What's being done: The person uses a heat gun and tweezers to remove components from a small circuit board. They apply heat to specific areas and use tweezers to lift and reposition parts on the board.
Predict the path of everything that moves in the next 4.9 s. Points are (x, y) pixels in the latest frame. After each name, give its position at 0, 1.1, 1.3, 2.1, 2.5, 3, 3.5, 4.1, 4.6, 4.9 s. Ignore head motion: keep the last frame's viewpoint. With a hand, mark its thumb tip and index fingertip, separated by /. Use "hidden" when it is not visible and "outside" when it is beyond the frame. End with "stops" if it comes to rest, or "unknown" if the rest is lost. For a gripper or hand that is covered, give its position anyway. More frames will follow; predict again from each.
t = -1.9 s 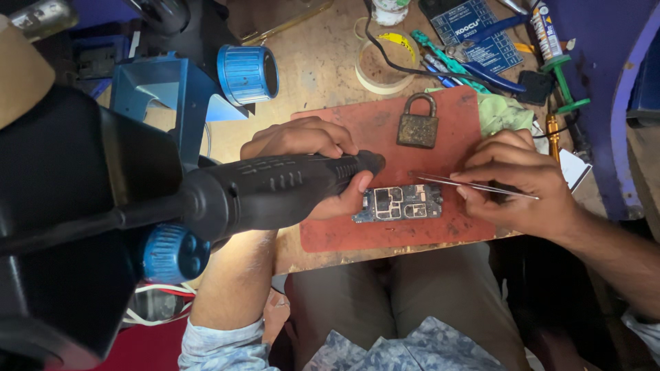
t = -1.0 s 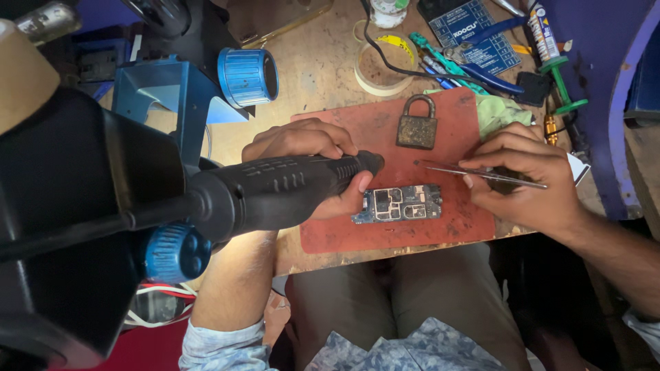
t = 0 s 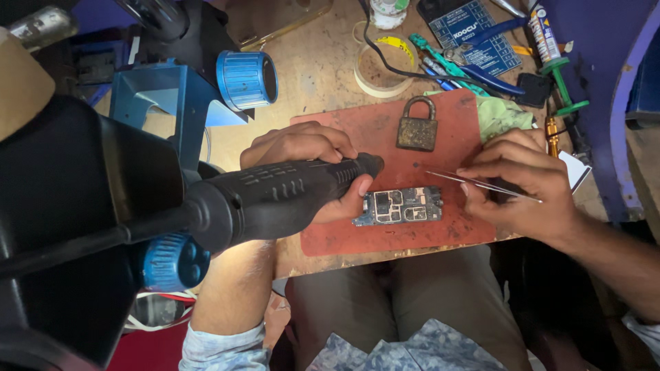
metal tweezers: (484, 185) (486, 169) (486, 169) (486, 175) (477, 197) stops
left hand: (370, 182)/(331, 153) (371, 181)/(331, 151) (372, 179)/(331, 151) (370, 180)/(332, 153) (372, 187)/(336, 156) (372, 183)/(335, 154) (372, 187)/(335, 158) (374, 192)/(338, 161) stops
right hand: (467, 188)/(465, 174) (469, 179)/(466, 162) (470, 178)/(467, 162) (469, 183)/(463, 168) (456, 206)/(452, 192) stops

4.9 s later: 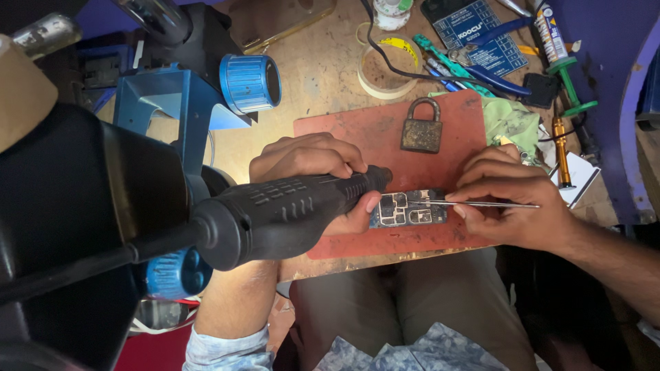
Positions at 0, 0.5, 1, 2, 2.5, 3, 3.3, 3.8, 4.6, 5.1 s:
black heat gun: (285, 214) (284, 216) (286, 215) (282, 216) (281, 220) (281, 221) (282, 221) (283, 223) (288, 224) (309, 220)
left hand: (380, 197)/(345, 168) (379, 201)/(343, 169) (382, 199)/(345, 168) (384, 198)/(347, 167) (383, 203)/(347, 171) (383, 205)/(346, 169) (384, 203)/(346, 170) (386, 206)/(350, 174) (391, 216)/(354, 182) (393, 218)/(364, 182)

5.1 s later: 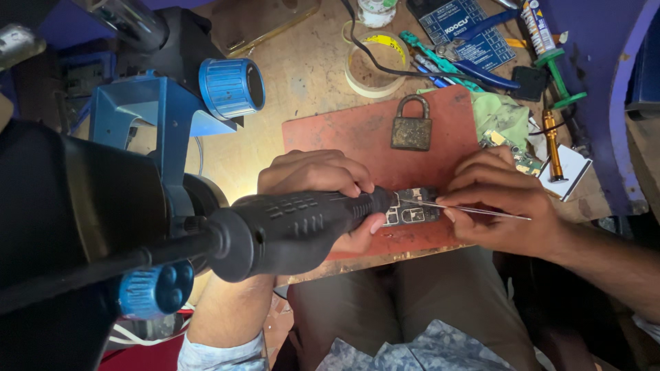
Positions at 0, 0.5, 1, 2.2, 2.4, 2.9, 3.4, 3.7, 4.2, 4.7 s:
right hand: (450, 208)/(445, 200) (449, 210)/(445, 202) (449, 213)/(444, 201) (447, 211)/(445, 199) (447, 212)/(443, 199) (443, 211)/(444, 197) (453, 203)/(447, 191) (440, 218)/(440, 205) stops

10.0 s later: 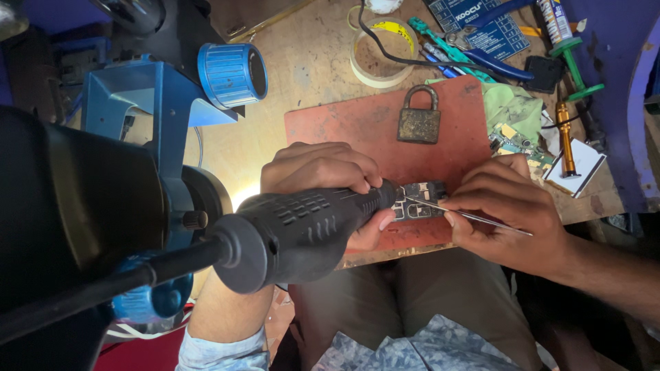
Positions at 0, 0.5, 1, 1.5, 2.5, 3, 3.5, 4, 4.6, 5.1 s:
black heat gun: (299, 231) (299, 231) (299, 231) (300, 232) (318, 221) (319, 220) (322, 219) (318, 221) stops
left hand: (395, 215)/(358, 182) (395, 215)/(358, 182) (397, 214)/(360, 181) (397, 214)/(359, 184) (401, 221)/(373, 186) stops

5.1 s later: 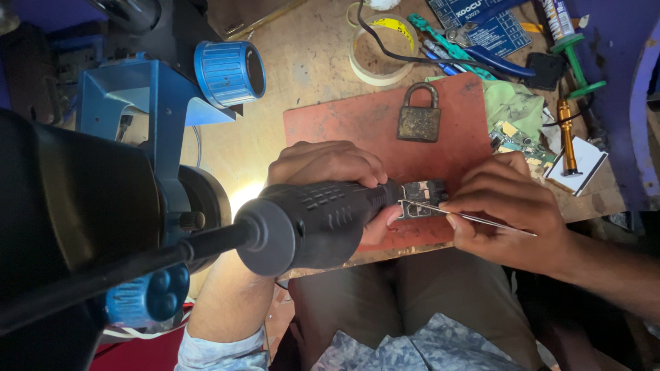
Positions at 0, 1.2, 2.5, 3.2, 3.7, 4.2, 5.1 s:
black heat gun: (316, 221) (315, 220) (313, 219) (314, 221) (314, 221) (302, 215) (301, 196)
metal tweezers: (469, 217) (467, 214) (467, 217) (468, 212) (468, 211) (499, 204) (500, 214)
right hand: (449, 215)/(451, 206) (448, 214)/(448, 203) (447, 218)/(447, 204) (447, 212)/(447, 200) (447, 212)/(447, 201) (470, 198)/(473, 181) (469, 210)/(473, 199)

